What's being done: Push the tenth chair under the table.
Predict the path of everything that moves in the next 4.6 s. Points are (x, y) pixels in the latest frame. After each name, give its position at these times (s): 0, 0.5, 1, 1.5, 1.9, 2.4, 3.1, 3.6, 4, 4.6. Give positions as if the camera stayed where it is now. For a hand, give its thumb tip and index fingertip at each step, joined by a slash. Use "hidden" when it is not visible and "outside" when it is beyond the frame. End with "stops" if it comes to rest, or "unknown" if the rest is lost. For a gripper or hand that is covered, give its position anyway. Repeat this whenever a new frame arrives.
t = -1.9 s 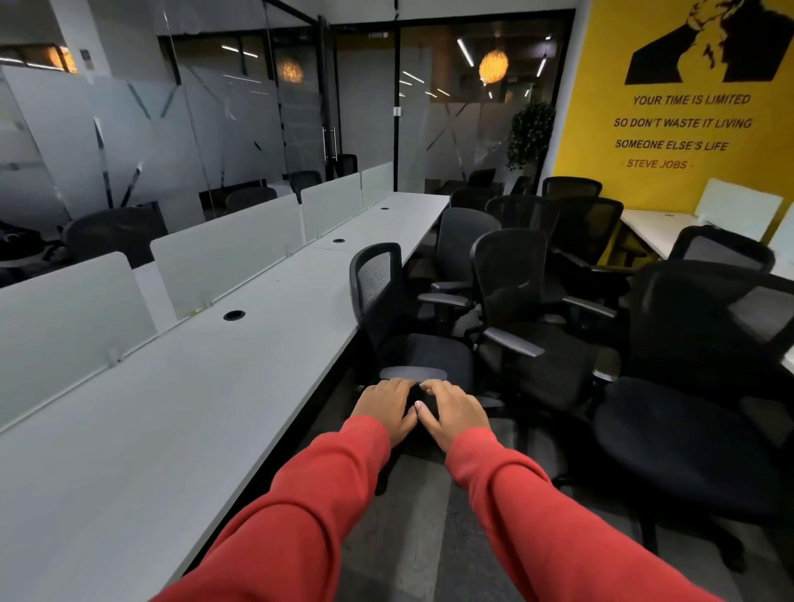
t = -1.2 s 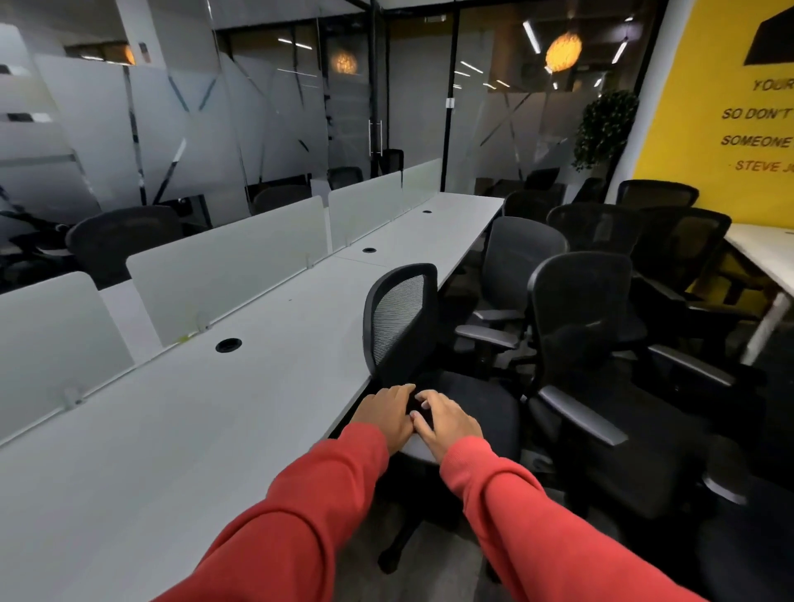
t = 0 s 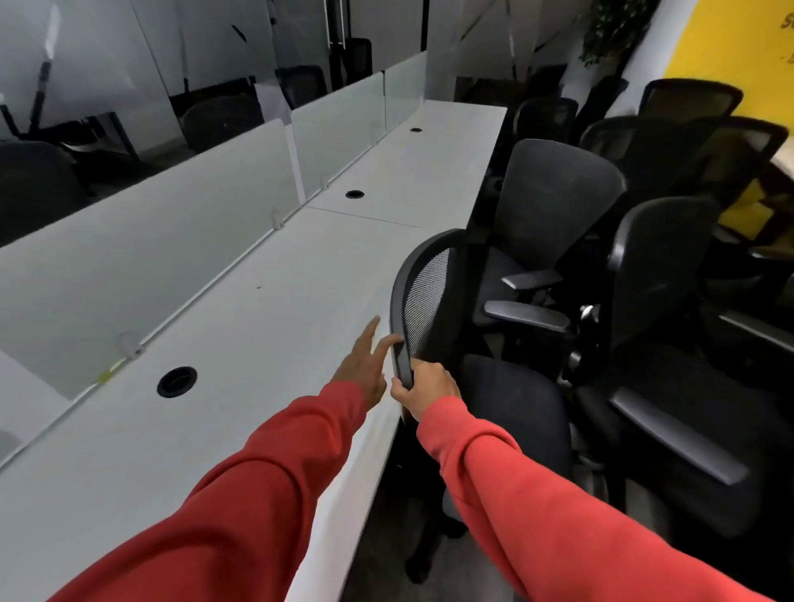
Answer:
black mesh-back office chair: (471, 379) (474, 404) (488, 429) (491, 477) (515, 512) (550, 571) outside outside outside outside
left hand: (373, 383)/(397, 342) (407, 382)/(450, 355) (496, 453)/(482, 403) outside/(564, 537) outside outside unknown
right hand: (394, 380)/(407, 384) (468, 439)/(475, 435) (614, 531)/(618, 522) outside/(603, 563) outside outside unknown

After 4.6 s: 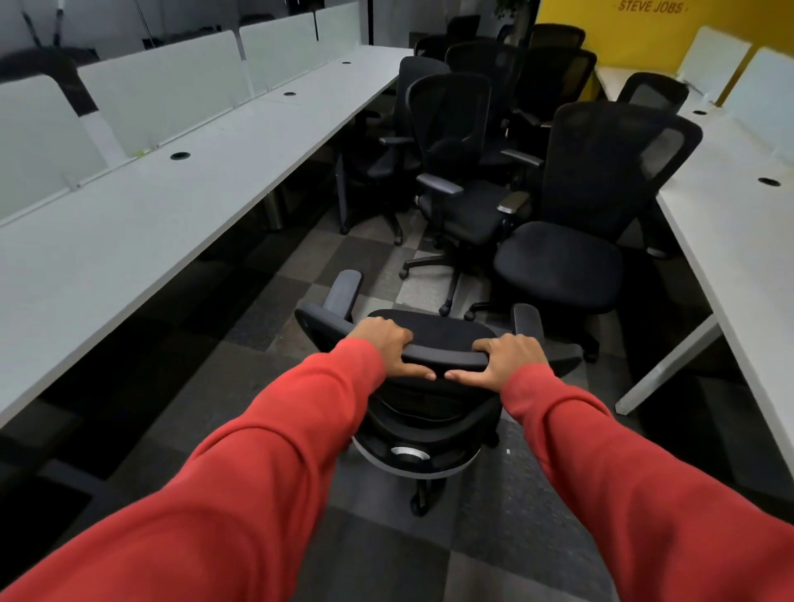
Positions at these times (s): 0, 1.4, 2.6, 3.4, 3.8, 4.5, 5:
black mesh-back office chair: (424, 391) (365, 548) outside outside hidden hidden hidden
left hand: (436, 380)/(395, 347) (349, 566)/(263, 538) outside unknown
right hand: (447, 374)/(471, 348) (357, 520)/(396, 473) outside outside outside unknown

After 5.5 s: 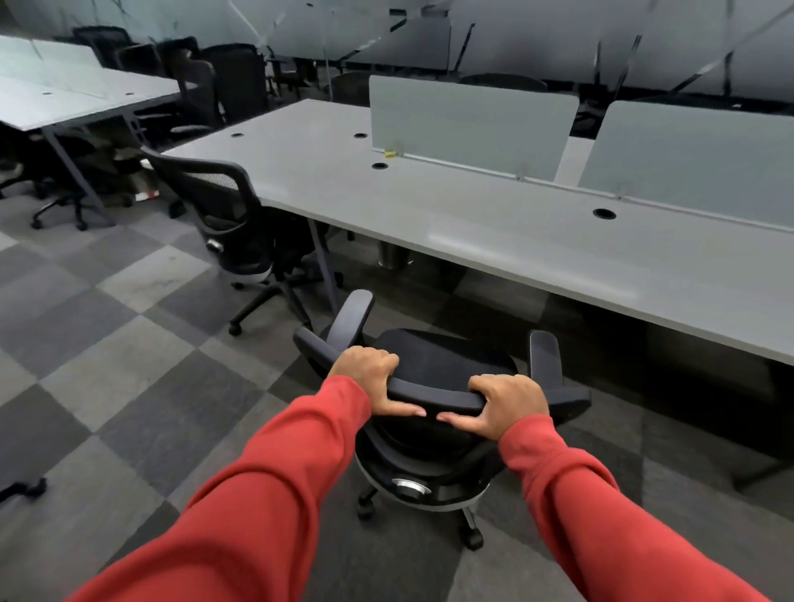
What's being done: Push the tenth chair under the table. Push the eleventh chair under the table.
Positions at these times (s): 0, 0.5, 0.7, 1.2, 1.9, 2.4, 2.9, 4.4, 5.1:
black mesh-back office chair: (428, 416) (376, 328) (367, 302) (366, 258) (344, 217) (341, 220) (336, 213) hidden hidden
left hand: (424, 405)/(381, 373) (390, 323)/(361, 299) (381, 295)/(355, 277) (376, 251)/(355, 236) (354, 213)/(350, 208) (368, 217)/(368, 204) (441, 228)/(468, 208) outside unknown
right hand: (436, 412)/(476, 399) (394, 327)/(424, 315) (385, 296)/(415, 289) (379, 254)/(406, 251) (358, 214)/(390, 220) (372, 217)/(394, 214) (444, 238)/(469, 237) outside unknown

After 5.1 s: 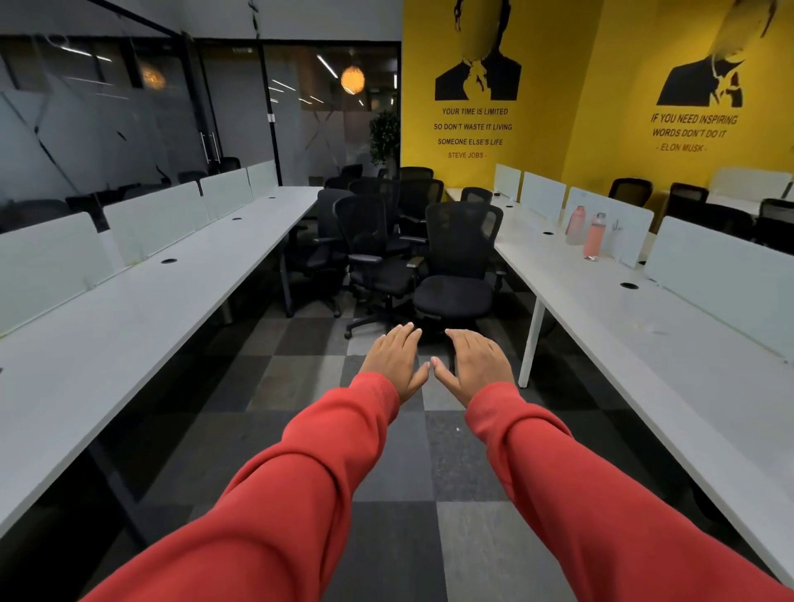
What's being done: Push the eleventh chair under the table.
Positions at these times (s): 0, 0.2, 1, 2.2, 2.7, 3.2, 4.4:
left hand: (428, 361)/(416, 327) (438, 323)/(428, 293) (414, 258)/(407, 238) (423, 228)/(417, 220) (407, 218)/(404, 210) (411, 219)/(411, 212) (425, 210)/(426, 203)
right hand: (435, 357)/(450, 336) (449, 322)/(459, 305) (430, 258)/(439, 248) (425, 230)/(429, 225) (409, 217)/(414, 212) (413, 217)/(417, 213) (427, 208)/(429, 206)

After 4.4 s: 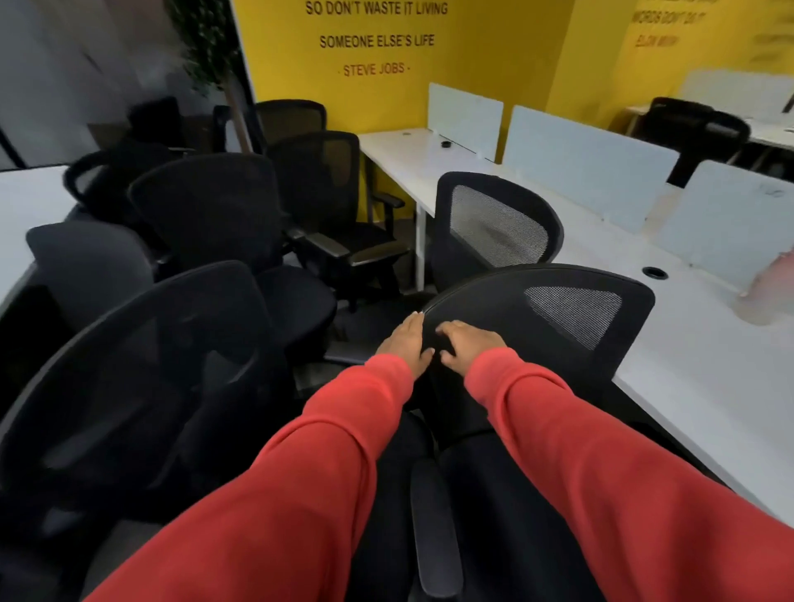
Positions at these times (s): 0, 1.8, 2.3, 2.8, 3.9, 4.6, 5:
black mesh-back office chair: (521, 422) (522, 442) (515, 463) (516, 557) (528, 584) outside outside
right hand: (442, 350)/(439, 327) (406, 379)/(431, 352) (408, 455)/(439, 408) outside outside outside unknown

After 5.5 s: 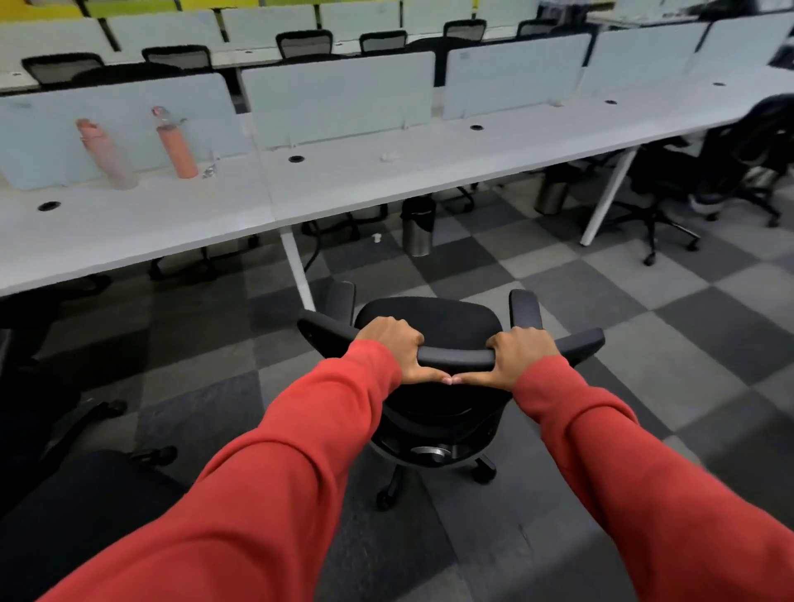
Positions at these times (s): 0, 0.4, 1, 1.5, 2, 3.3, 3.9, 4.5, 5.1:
black mesh-back office chair: (432, 387) (458, 386) (486, 376) (551, 371) (594, 334) (703, 225) (749, 200) (755, 174) (757, 159)
left hand: (452, 383)/(405, 358) (467, 384)/(444, 353) (485, 366)/(480, 336) (543, 358)/(508, 323) (587, 319)/(552, 290) (711, 219)/(670, 207) (759, 191)/(717, 187) (762, 166)/(729, 166) (753, 157)/(713, 160)
right hand: (454, 383)/(500, 364) (471, 385)/(518, 371) (514, 370)/(539, 345) (559, 364)/(595, 349) (610, 329)/(631, 308) (729, 211)/(720, 211) (767, 187)/(750, 185) (776, 160)/(750, 162) (783, 143)/(748, 145)

